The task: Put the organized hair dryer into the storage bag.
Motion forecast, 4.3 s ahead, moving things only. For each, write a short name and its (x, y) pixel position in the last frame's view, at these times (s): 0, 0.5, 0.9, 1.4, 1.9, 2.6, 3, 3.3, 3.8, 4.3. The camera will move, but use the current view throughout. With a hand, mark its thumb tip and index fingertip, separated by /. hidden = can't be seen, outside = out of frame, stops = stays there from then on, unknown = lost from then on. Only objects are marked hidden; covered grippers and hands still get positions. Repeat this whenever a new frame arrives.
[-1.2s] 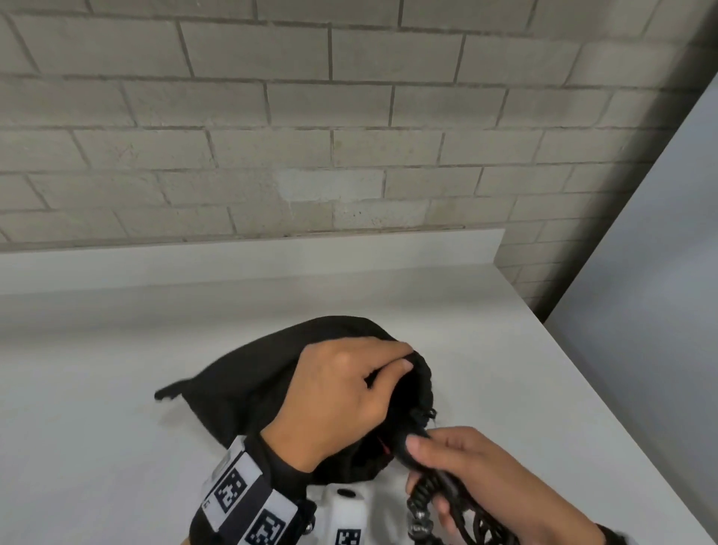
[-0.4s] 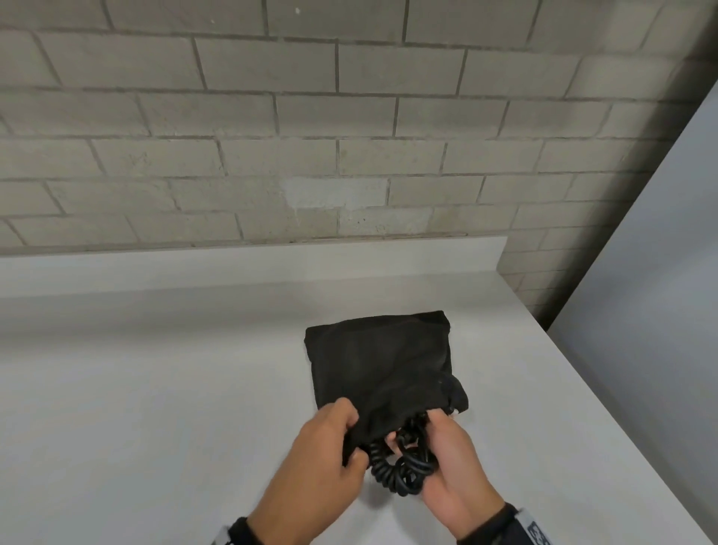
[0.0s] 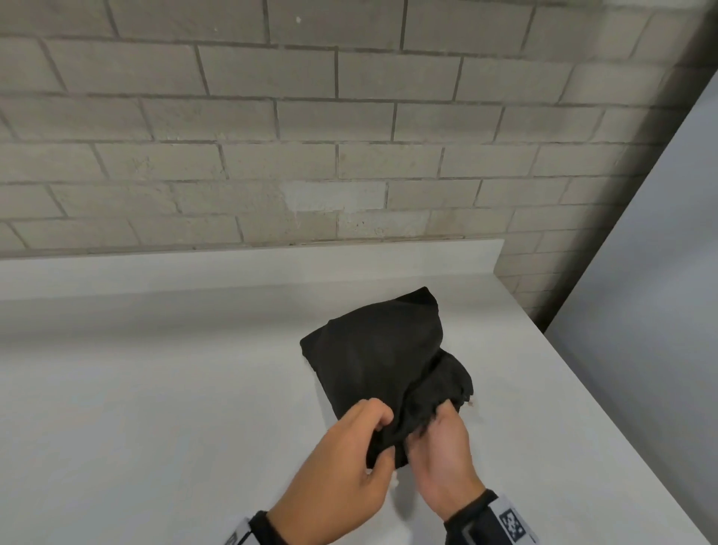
black drawstring storage bag: (384, 365) (378, 373) (372, 387) (374, 394) (373, 390) (370, 392) (370, 393) (368, 390) (367, 393) (312, 351)
left hand: (401, 443)/(401, 432) (378, 456)/(390, 442) (361, 469)/(352, 435) (361, 526)/(341, 478) (360, 488)/(342, 444) (219, 464)/(247, 459) (307, 371)/(322, 381) (343, 390)/(341, 402) (369, 410)/(349, 406) (311, 365)/(307, 339)
right hand: (424, 390)/(398, 375) (391, 431)/(393, 421) (384, 472)/(396, 462) (444, 452)/(437, 428) (443, 448)/(443, 454) (519, 491)/(520, 501) (434, 385)/(426, 383) (394, 388)/(399, 393) (374, 396)/(379, 388) (318, 350)/(319, 337)

